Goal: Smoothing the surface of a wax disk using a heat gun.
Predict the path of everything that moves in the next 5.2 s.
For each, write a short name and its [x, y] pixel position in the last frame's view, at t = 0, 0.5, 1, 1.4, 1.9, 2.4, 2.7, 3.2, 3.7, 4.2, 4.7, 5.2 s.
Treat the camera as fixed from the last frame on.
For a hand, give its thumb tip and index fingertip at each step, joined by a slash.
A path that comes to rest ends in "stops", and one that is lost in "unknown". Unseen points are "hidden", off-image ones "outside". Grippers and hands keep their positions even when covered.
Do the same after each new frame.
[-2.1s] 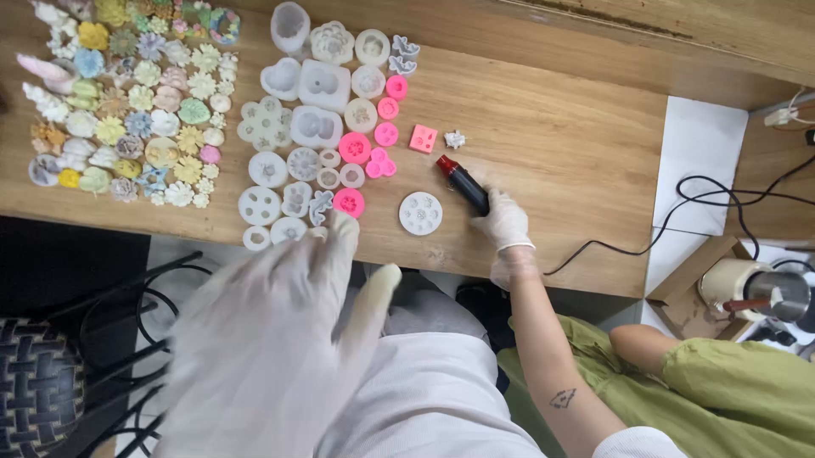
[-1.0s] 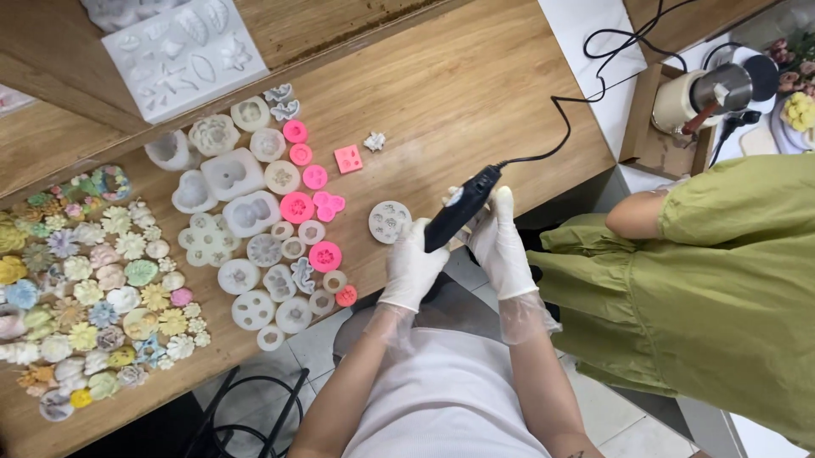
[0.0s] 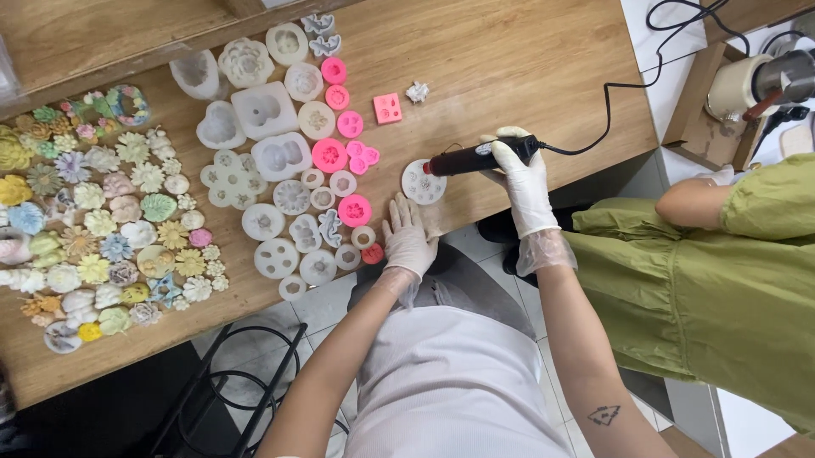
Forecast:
black heat gun with red nozzle: [481, 156] [483, 150] [465, 154] [466, 144] [458, 157] [467, 144] [474, 148] [475, 146] [469, 150] [460, 144] [459, 144] [460, 157]
left hand: [436, 242]/[409, 199] [433, 239]/[407, 196] [431, 239]/[400, 195] [427, 240]/[400, 198] [416, 235]/[403, 203] [422, 234]/[404, 201] [423, 237]/[406, 201] [427, 243]/[404, 203] [413, 234]/[402, 205] [415, 233]/[405, 203] [409, 229]/[404, 202] [408, 230]/[404, 202]
right hand: [497, 145]/[502, 133] [495, 139]/[502, 126] [480, 137]/[483, 126] [476, 133]/[480, 120] [474, 142]/[477, 128] [477, 133]/[480, 119] [487, 135]/[487, 122] [489, 131]/[491, 118] [480, 138]/[480, 125] [469, 132]/[472, 118] [469, 131]/[471, 118] [471, 139]/[472, 125]

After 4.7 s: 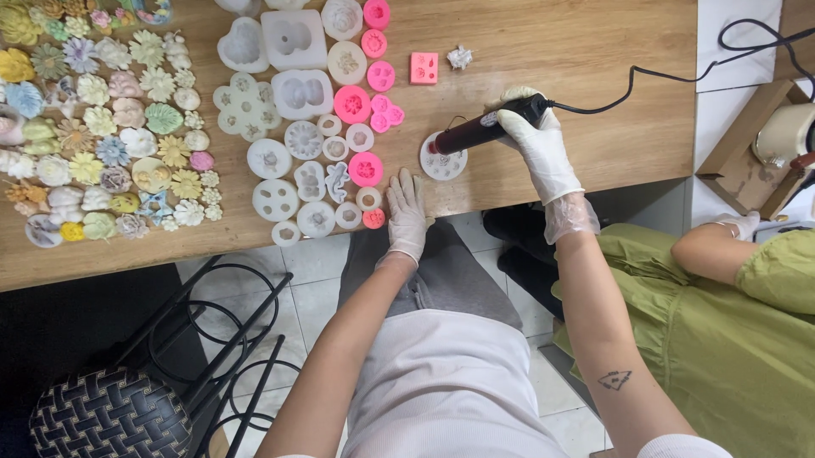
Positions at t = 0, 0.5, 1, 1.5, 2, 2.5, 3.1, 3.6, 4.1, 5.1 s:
black heat gun with red nozzle: [488, 126] [485, 140] [490, 121] [496, 142] [521, 143] [521, 152] [526, 146] [527, 142] [538, 129] [528, 128]
right hand: [502, 114]/[507, 100] [502, 123]/[506, 108] [502, 112]/[506, 99] [515, 128]/[516, 112] [534, 136]/[540, 121] [542, 139]/[548, 124] [546, 134]/[552, 119] [542, 133]/[549, 117] [555, 119]/[562, 104] [549, 116]/[550, 102]

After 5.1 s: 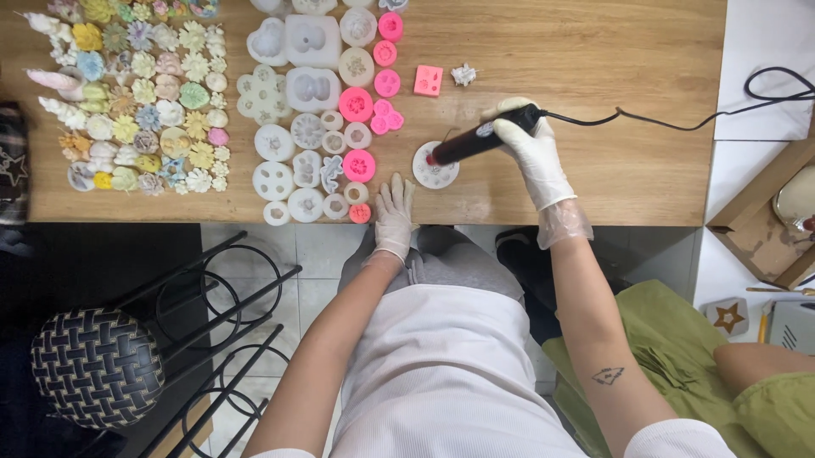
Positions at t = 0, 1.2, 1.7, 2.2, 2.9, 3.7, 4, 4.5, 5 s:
black heat gun with red nozzle: [484, 136] [531, 136] [537, 123] [537, 121] [527, 117] stops
small crumpled white tissue: [462, 75] [462, 75] [462, 75] [462, 75] [466, 73] [454, 158] [451, 179] [472, 192] [456, 165]
left hand: [401, 209]/[406, 181] [403, 207]/[408, 178] [410, 209]/[411, 177] [406, 207]/[409, 178] [410, 209]/[408, 177] [433, 190]/[392, 154] [437, 192]/[408, 151] [438, 193]/[412, 150] [442, 187]/[409, 152]
right hand: [498, 124]/[501, 111] [578, 95]/[563, 105] [609, 112]/[576, 114] [601, 117]/[573, 126] [462, 71]/[462, 64] [443, 150]/[443, 141] [443, 176]/[437, 168] [465, 183]/[462, 179] [446, 166]/[442, 161]

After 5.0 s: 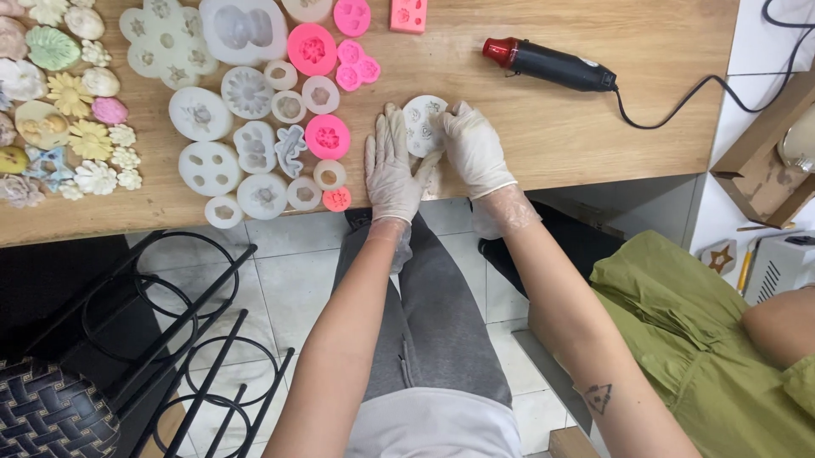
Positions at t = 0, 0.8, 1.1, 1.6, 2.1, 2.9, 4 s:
small crumpled white tissue: [439, 117] [418, 103] [427, 101] [428, 89] [434, 86] [456, 90] [441, 151]
right hand: [441, 127]/[437, 120] [428, 104]/[425, 94] [434, 103]/[426, 94] [424, 85]/[429, 81] [441, 81]/[435, 73] [462, 87]/[456, 83] [446, 161]/[436, 153]

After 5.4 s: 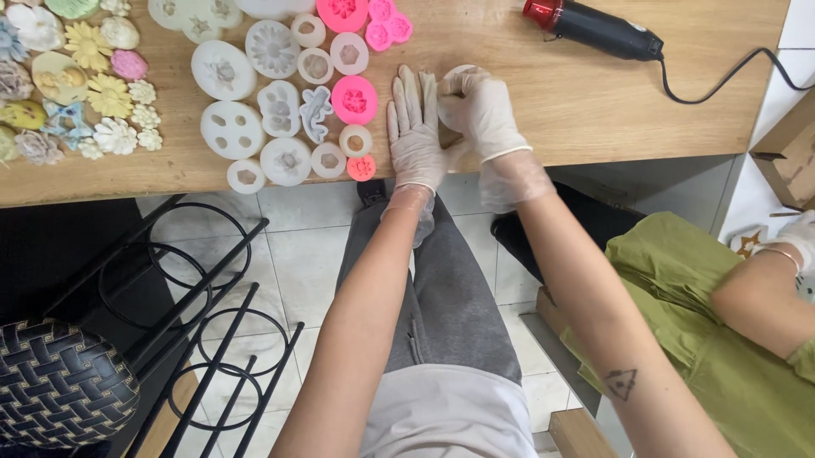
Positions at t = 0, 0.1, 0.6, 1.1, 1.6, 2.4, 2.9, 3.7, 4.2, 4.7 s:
black heat gun with red nozzle: [593, 28] [593, 28] [593, 28] [593, 28] [593, 28] [593, 28] [593, 28] [700, 51] outside outside
round white silicone mold with flower cavities: [458, 99] [458, 99] [458, 99] [484, 108] [499, 119] [448, 210] [378, 208] [442, 89] [510, 70] [523, 65]
small crumpled white tissue: hidden hidden [532, 81] [537, 171] [543, 244] [551, 95] [503, 66] stops
left hand: [474, 141]/[421, 73] [477, 140]/[422, 73] [483, 142]/[429, 68] [484, 146]/[458, 60] [455, 70]/[503, 75] [370, 139]/[457, 128] [306, 175]/[377, 145] [386, 62]/[429, 56] [462, 23]/[501, 36] [466, 18]/[510, 29]
right hand: [445, 93]/[444, 82] [455, 91]/[455, 82] [523, 89]/[531, 79] [535, 178]/[540, 164] [547, 248]/[546, 234] [589, 97]/[559, 66] [596, 37]/[549, 61] [795, 46]/[741, 45] outside outside

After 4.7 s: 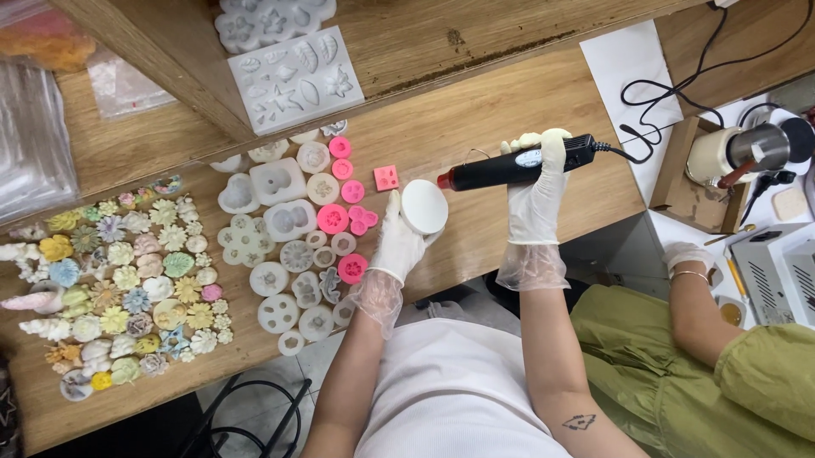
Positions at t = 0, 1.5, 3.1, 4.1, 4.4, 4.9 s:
black heat gun with red nozzle: [517, 165] [487, 187] [451, 192] [446, 179] [443, 174] [445, 183]
left hand: [389, 193]/[418, 187] [424, 229]/[396, 209] unknown
right hand: [556, 137]/[554, 134] [506, 173]/[509, 173] [461, 171]/[467, 166] [441, 173]/[450, 164] stops

